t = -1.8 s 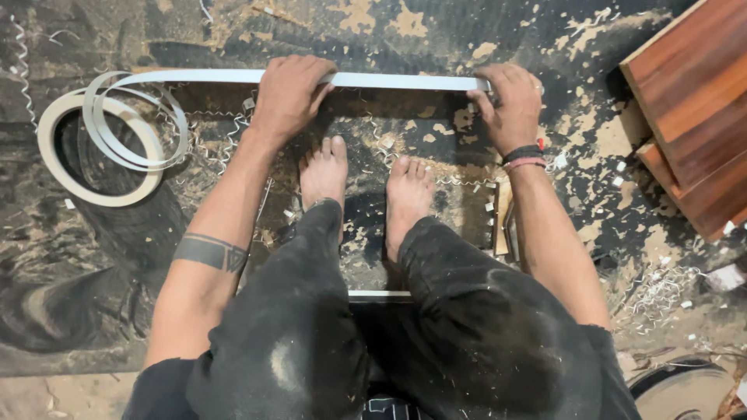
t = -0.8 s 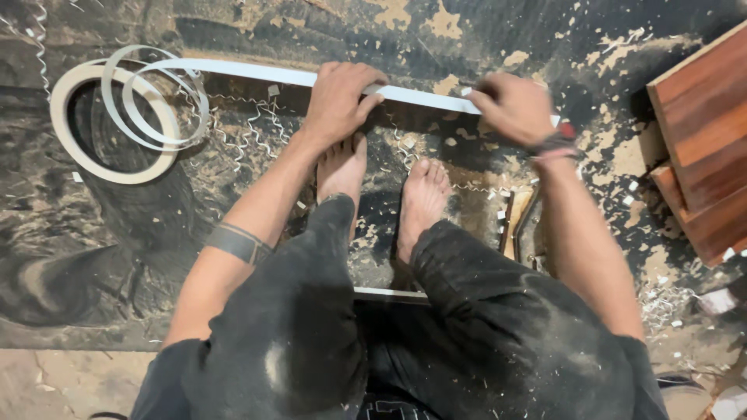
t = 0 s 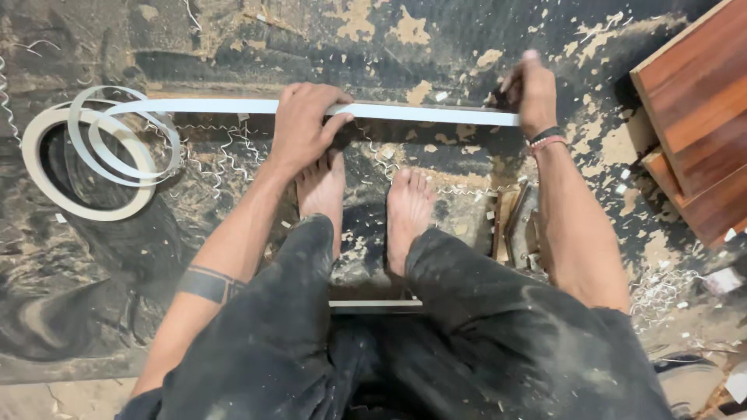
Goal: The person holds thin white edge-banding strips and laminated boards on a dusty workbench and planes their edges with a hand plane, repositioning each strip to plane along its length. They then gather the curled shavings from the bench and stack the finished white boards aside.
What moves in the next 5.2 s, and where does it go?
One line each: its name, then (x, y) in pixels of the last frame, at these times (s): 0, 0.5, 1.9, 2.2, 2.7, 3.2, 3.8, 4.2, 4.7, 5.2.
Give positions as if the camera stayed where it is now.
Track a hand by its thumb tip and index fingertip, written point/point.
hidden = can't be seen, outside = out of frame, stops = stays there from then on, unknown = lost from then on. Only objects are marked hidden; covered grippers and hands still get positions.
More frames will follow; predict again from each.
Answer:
narrow grey wood-grain board: (344, 112) (337, 114) (331, 112) (336, 103) (334, 99) (337, 103) (330, 106) (325, 107) (359, 99) (439, 98)
coiled white edge-banding strip: (126, 134) (119, 135) (120, 133) (124, 125) (121, 123) (118, 125) (115, 128) (113, 128) (110, 133) (157, 139)
left hand: (351, 119)/(346, 104) (343, 116)/(337, 94) (345, 118)/(336, 99) (348, 110)/(338, 94) (349, 105)/(336, 90) (348, 109)/(337, 93) (340, 112)/(330, 97) (346, 113)/(336, 96) (307, 103)/(304, 86) (306, 106)/(305, 89)
right hand: (532, 33)/(500, 76) (334, 79)/(341, 75) (538, 64)/(530, 40) (545, 90)/(528, 98) (513, 108)/(528, 112) (488, 70)/(505, 43) (382, 97)/(376, 58) (520, 80)/(544, 50) (412, 100)/(403, 83) (538, 109)/(550, 98)

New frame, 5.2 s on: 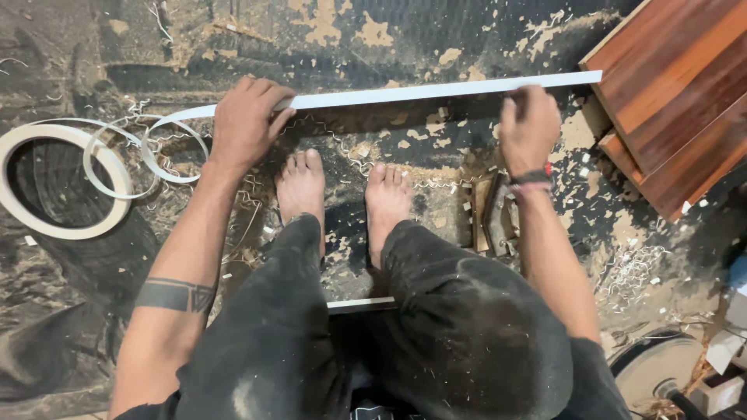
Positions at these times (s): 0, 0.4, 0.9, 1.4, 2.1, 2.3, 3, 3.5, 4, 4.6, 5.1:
narrow grey wood-grain board: (418, 98) (417, 93) (414, 94) (412, 94) (410, 96) (406, 95) (402, 96) (397, 94) (393, 92) stops
coiled white edge-banding strip: (146, 152) (146, 150) (144, 151) (142, 151) (139, 156) (138, 155) (135, 155) (117, 159) stops
metal clothes iron with black handle: (502, 216) (502, 216) (509, 217) (500, 111) (329, 97) (362, 101) (422, 87) (254, 99) (228, 105) (218, 112) (230, 110)
left hand: (291, 113)/(290, 97) (293, 109)/(288, 90) (290, 111)/(287, 92) (292, 107)/(286, 91) (288, 109)/(282, 96) (287, 110)/(281, 96) (288, 110)/(280, 96) (255, 102)/(249, 88) (258, 90)/(252, 90) stops
right hand: (509, 104)/(519, 93) (567, 150)/(571, 147) (524, 218)/(532, 219) (545, 88)/(544, 88) (343, 72)/(355, 58) (380, 71)/(386, 57) (472, 61)/(473, 49) (288, 71)/(299, 52) stops

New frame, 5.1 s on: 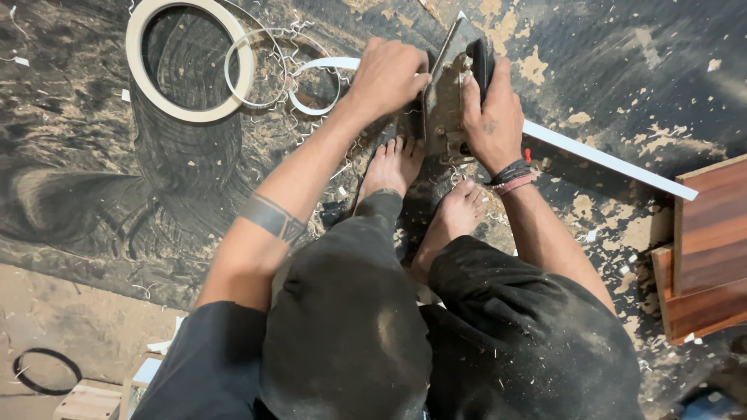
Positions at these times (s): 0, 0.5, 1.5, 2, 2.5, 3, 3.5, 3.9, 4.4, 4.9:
narrow grey wood-grain board: (544, 135) (551, 142) (551, 142) (547, 139) (551, 146) (549, 146) (551, 146) (558, 149) (559, 150) (568, 156)
coiled white edge-banding strip: (282, 75) (256, 81) (265, 83) stops
metal clothes iron with black handle: (455, 93) (458, 93) (592, 160) (581, 146) (514, 127) (617, 178) (559, 271) (581, 262) stops
left hand: (428, 79)/(419, 76) (367, 84)/(366, 61) (506, 115)/(505, 107) (422, 94)/(427, 82) (422, 102)/(424, 83) (425, 96)/(421, 86) (424, 97)/(425, 84) (483, 143)/(517, 104) (431, 115)/(448, 69) (472, 77)/(472, 64)
right hand: (469, 79)/(487, 63) (466, 79)/(485, 65) (601, 151)/(612, 144) (580, 133)/(591, 128) (491, 109)/(513, 94) (621, 171)/(635, 167) (562, 273)/(566, 266) (580, 172)/(602, 160) (537, 118)/(549, 102) (474, 74)/(481, 87)

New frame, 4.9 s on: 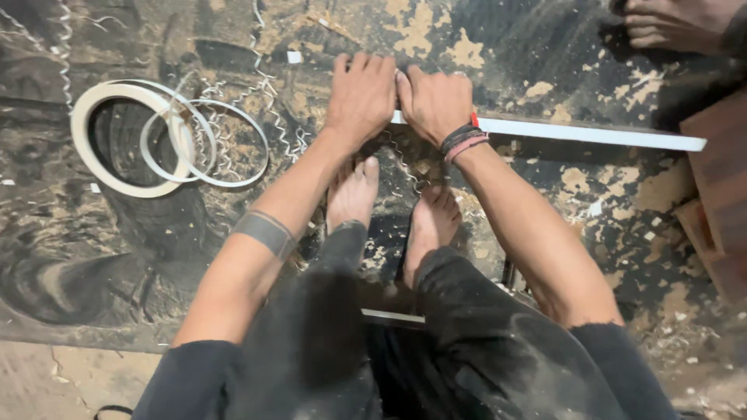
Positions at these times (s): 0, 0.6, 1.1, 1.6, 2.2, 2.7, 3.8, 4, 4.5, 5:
narrow grey wood-grain board: (525, 132) (520, 128) (513, 131) (519, 130) (516, 127) (520, 129) (516, 127) (514, 127) (509, 140) (598, 151)
left hand: (395, 79)/(391, 65) (401, 73)/(386, 82) (384, 75)/(373, 83) (384, 77)/(372, 87) (448, 118)/(444, 69) (373, 128)/(387, 80) (347, 114)/(361, 95) (352, 118)/(365, 92) (357, 142)/(356, 124) (357, 207)/(373, 176)
right hand: (396, 75)/(411, 84) (470, 88)/(473, 78) (491, 145)/(520, 92) (381, 147)/(407, 77) (534, 148)/(583, 89) (546, 149)/(584, 94) (509, 142)/(552, 76) (509, 142)/(546, 76) (473, 161)/(471, 155) (465, 173)/(481, 150)

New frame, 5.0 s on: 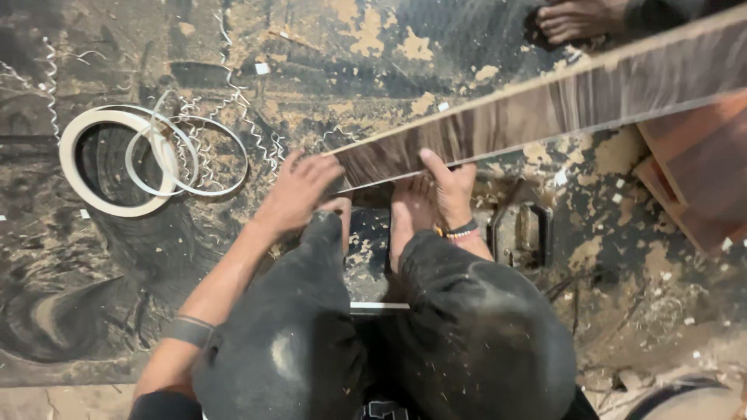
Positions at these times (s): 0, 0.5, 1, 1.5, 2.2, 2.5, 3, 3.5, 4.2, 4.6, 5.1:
narrow grey wood-grain board: (537, 114) (366, 74) (312, 148) (337, 166) (338, 164) (333, 166) (275, 170) (268, 171) (266, 171) (255, 167) (164, 150)
flat dark metal scraper blade: hidden hidden hidden hidden hidden (480, 249) (453, 160) (466, 166) (451, 150) (498, 115) (321, 63)
left hand: (332, 200)/(343, 168) (307, 18)/outside (275, 150)/(268, 141) (295, 181)/(298, 191) (223, 174)/(229, 173) (192, 175)/(168, 163) (118, 186)/(94, 158) (110, 185)/(86, 158) (110, 186)/(85, 158) (100, 178)/(69, 147) (53, 156)/outside
right hand: (426, 153)/(438, 132) (401, 129)/(399, 80) (407, 194)/(412, 195) (405, 195)/(408, 192) (406, 203)/(407, 195) (410, 212)/(411, 201) (460, 151)/(459, 145) (460, 144)/(457, 143) (449, 140)/(447, 130) (438, 138)/(432, 136) (246, 112)/(220, 103)

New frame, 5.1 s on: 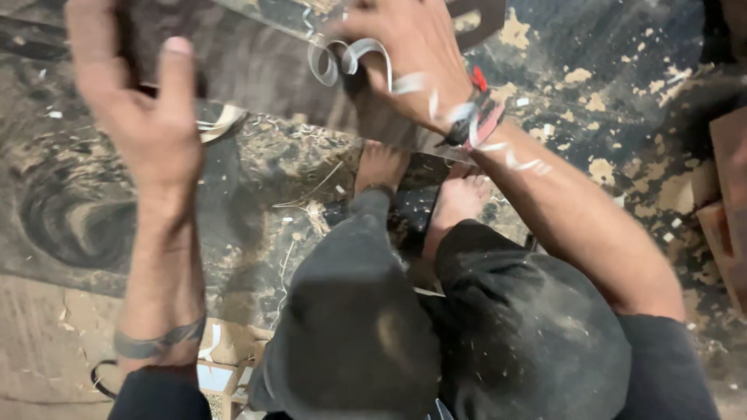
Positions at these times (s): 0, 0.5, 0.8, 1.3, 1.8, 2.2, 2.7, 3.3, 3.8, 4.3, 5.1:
narrow grey wood-grain board: (292, 76) (346, 107) (340, 115) (313, 64) (672, 122) outside outside stops
coiled white edge-banding strip: (179, 76) (179, 76) (179, 76) (179, 76) (179, 76) (179, 76) (195, 74) (197, 72) (107, 26) (307, 108) (259, 76)
flat dark metal scraper blade: (467, 21) (500, 93) (511, 119) (474, 157) (535, 179) (632, 163) (516, 150) hidden hidden hidden hidden
left hand: (175, 56)/outside (247, 70)/outside (224, 83)/(188, 23) (161, 90)/(140, 33) (310, 137)/(316, 109) (328, 137)/(328, 120) (259, 110)/(256, 87) (186, 81)/(147, 79) (43, 28)/(32, 25) (343, 98)/(349, 87) (405, 192)/(408, 175)

